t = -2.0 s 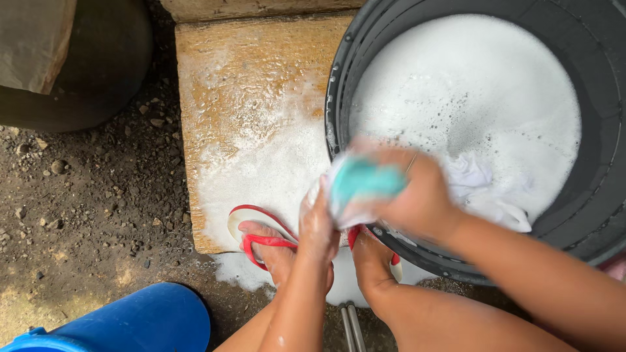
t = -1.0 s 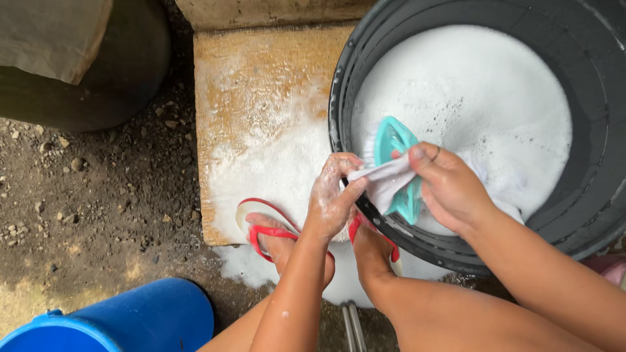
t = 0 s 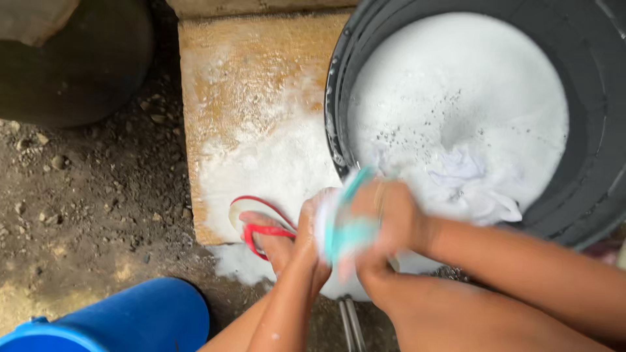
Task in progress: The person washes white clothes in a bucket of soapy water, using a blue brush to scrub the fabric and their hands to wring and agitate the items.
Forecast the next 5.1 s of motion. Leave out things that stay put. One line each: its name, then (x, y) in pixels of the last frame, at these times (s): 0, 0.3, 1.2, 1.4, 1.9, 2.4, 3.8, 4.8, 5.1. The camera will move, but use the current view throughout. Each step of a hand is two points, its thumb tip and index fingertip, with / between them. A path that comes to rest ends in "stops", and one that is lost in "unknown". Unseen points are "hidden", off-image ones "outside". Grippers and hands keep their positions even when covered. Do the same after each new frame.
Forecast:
turquoise scrub brush: (346, 220) (383, 154) (342, 232) (399, 150) (352, 207) (391, 167) (381, 199) (408, 157) (405, 162)
white sock: (324, 223) (370, 204) (313, 236) (377, 209) (326, 220) (374, 210) (356, 205) (370, 205) (372, 206)
left hand: (332, 194)/(343, 196) (350, 216)/(352, 207) (355, 213)/(357, 209) (354, 214)/(355, 214) (351, 216)/(350, 208) (356, 214)/(354, 212) (343, 224)/(339, 221) (353, 213)/(350, 201) (355, 215)/(355, 211)
right hand: (352, 263)/(349, 229) (364, 175)/(376, 143) (345, 252)/(343, 222) (365, 203)/(367, 169) (358, 237)/(355, 197) (357, 217)/(356, 185) (372, 236)/(370, 207) (398, 157)/(402, 140) (390, 179)/(393, 155)

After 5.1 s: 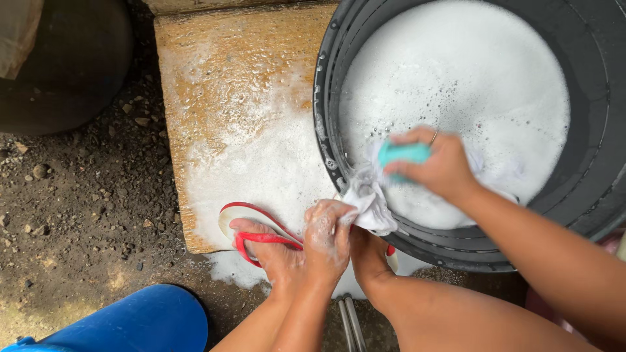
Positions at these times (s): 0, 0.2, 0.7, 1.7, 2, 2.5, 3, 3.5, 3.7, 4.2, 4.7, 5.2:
turquoise scrub brush: (402, 156) (347, 226) (376, 185) (409, 116) (355, 223) (380, 168) (397, 201) (353, 228) (376, 177) (358, 216) (388, 175) (434, 129)
white sock: (369, 205) (323, 230) (362, 214) (365, 201) (356, 182) (358, 207) (357, 200) (333, 219) (360, 211) (346, 200) (362, 212) (365, 196)
left hand: (351, 215)/(351, 211) (345, 214)/(345, 211) (348, 215)/(346, 214) (354, 207)/(349, 210) (344, 216)/(345, 208) (345, 211)/(348, 206) (331, 218)/(334, 213) (347, 217)/(349, 212) (348, 215)/(352, 211) (353, 223)/(354, 215) (348, 226)/(349, 216) (346, 211)/(346, 210)
right hand: (386, 176)/(389, 149) (357, 262)/(349, 219) (361, 217)/(362, 179) (397, 129)/(414, 102) (357, 250)/(360, 210) (359, 218)/(361, 182) (380, 220)/(388, 185) (360, 260)/(352, 219) (360, 208)/(366, 171) (361, 258)/(353, 223) (368, 211)/(373, 173) (414, 133)/(435, 108)

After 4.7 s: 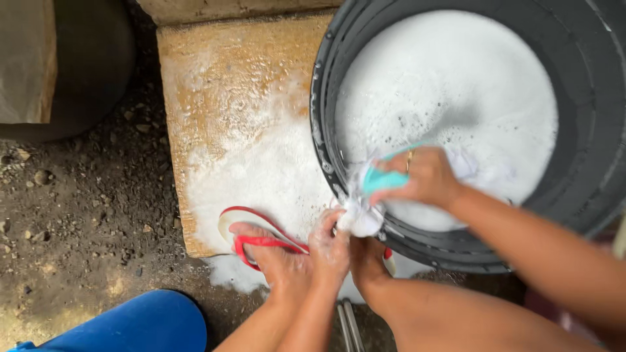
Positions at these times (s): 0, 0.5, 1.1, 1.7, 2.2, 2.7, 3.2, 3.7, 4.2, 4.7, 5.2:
turquoise scrub brush: (385, 176) (431, 132) (370, 176) (388, 170) (462, 132) (351, 210) (324, 232) (354, 183) (394, 140) (338, 235) (377, 179)
white sock: (360, 213) (363, 197) (360, 213) (363, 214) (447, 185) (336, 181) (302, 234) (343, 219) (333, 212) (329, 196) (317, 208)
left hand: (347, 227)/(348, 216) (345, 211)/(345, 211) (345, 211)/(349, 214) (348, 213)/(347, 214) (426, 175)/(425, 176) (330, 186)/(337, 188) (300, 198)/(311, 202) (300, 196)/(328, 200) (279, 207)/(305, 204) (312, 190)/(327, 189) (270, 206)/(290, 207)
right hand: (366, 211)/(371, 174) (411, 135)/(432, 111) (359, 221)/(361, 189) (370, 192)/(377, 163) (454, 128)/(465, 96) (345, 235)/(348, 200) (324, 280)/(321, 239) (347, 208)/(346, 181) (377, 149)/(388, 127) (345, 263)/(341, 230) (362, 193)/(370, 165)

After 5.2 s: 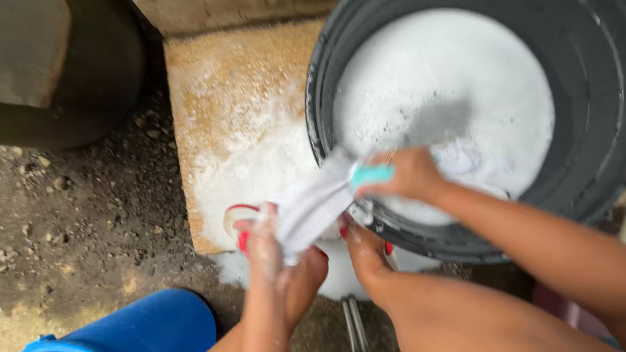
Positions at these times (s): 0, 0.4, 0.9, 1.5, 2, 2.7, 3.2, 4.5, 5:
turquoise scrub brush: (373, 175) (389, 137) (329, 206) (382, 161) (406, 126) (372, 163) (329, 228) (377, 173) (370, 179)
white sock: (315, 205) (330, 186) (312, 204) (355, 216) (340, 211) (342, 201) (314, 210) (344, 211) (345, 218)
left hand: (269, 204)/(290, 205) (304, 192)/(303, 181) (307, 199)/(325, 187) (317, 203)/(341, 206) (322, 211)/(317, 205) (326, 200)/(324, 197) (324, 200)/(328, 194) (308, 201)/(316, 196) (304, 200)/(332, 206)
right hand: (358, 190)/(365, 162) (369, 153)/(378, 133) (333, 246)/(332, 212) (350, 195)/(354, 168) (385, 138)/(406, 115) (349, 189)/(358, 157) (339, 239)/(335, 208) (367, 187)/(369, 164) (355, 208)/(362, 173)

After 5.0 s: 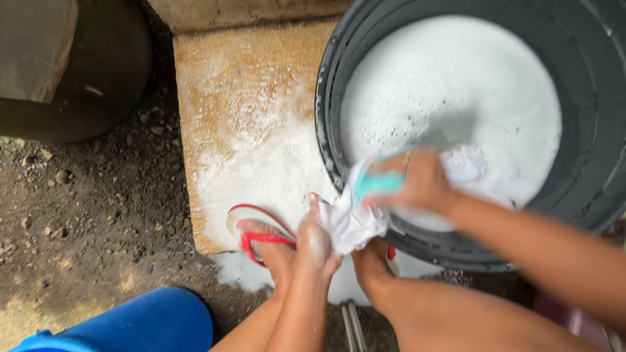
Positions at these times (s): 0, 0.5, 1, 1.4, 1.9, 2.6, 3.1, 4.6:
turquoise scrub brush: (379, 178) (351, 222) (390, 173) (379, 177) (367, 201) (367, 160) (358, 179) (393, 173)
white sock: (352, 217) (333, 223) (357, 207) (357, 213) (342, 215) (366, 200) (359, 207) (445, 117)
left hand: (311, 197)/(339, 204) (314, 196)/(330, 203) (336, 206)/(334, 210) (336, 204)/(341, 205) (316, 209)/(315, 203) (354, 181)/(333, 177) (341, 192)/(332, 183) (278, 208)/(286, 192)
right hand: (364, 207)/(371, 171) (353, 257)/(348, 221) (377, 182)/(383, 158) (367, 209)/(371, 176) (362, 224)/(362, 194) (364, 179)/(375, 146) (347, 188)/(350, 164) outside

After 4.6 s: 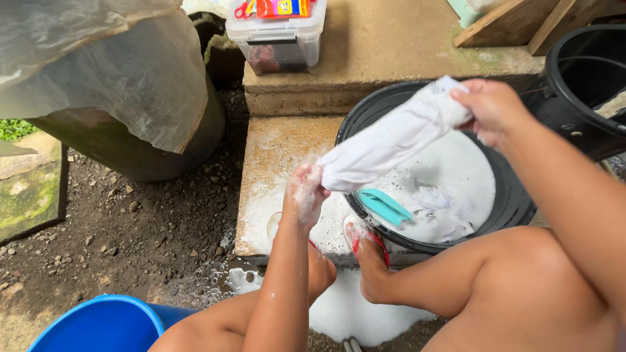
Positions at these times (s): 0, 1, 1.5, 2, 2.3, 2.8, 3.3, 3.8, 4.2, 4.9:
turquoise scrub brush: (383, 206) (383, 206) (383, 206) (366, 172) (344, 178) (358, 180) (345, 183) (351, 172) (383, 160) (385, 156)
white sock: (393, 135) (405, 139) (363, 215) (359, 213) (363, 224) (352, 213) (353, 225) (356, 220) (351, 209) (359, 177)
left hand: (318, 168)/(322, 164) (335, 179)/(336, 179) (326, 189)/(328, 192) (332, 184)/(336, 193) (335, 188)/(339, 190) (341, 199)/(337, 192) (336, 205)/(329, 199) (337, 203)/(333, 197) (335, 191)/(341, 197) (366, 172)/(363, 171)
right hand: (452, 91)/(448, 94) (462, 102)/(462, 100) (394, 193)/(392, 190) (356, 167)/(367, 162) (339, 189)/(342, 170) (345, 188)/(350, 175) (340, 190)/(343, 176) (347, 183)/(349, 168) (357, 177)/(354, 160) (375, 183)/(380, 174)

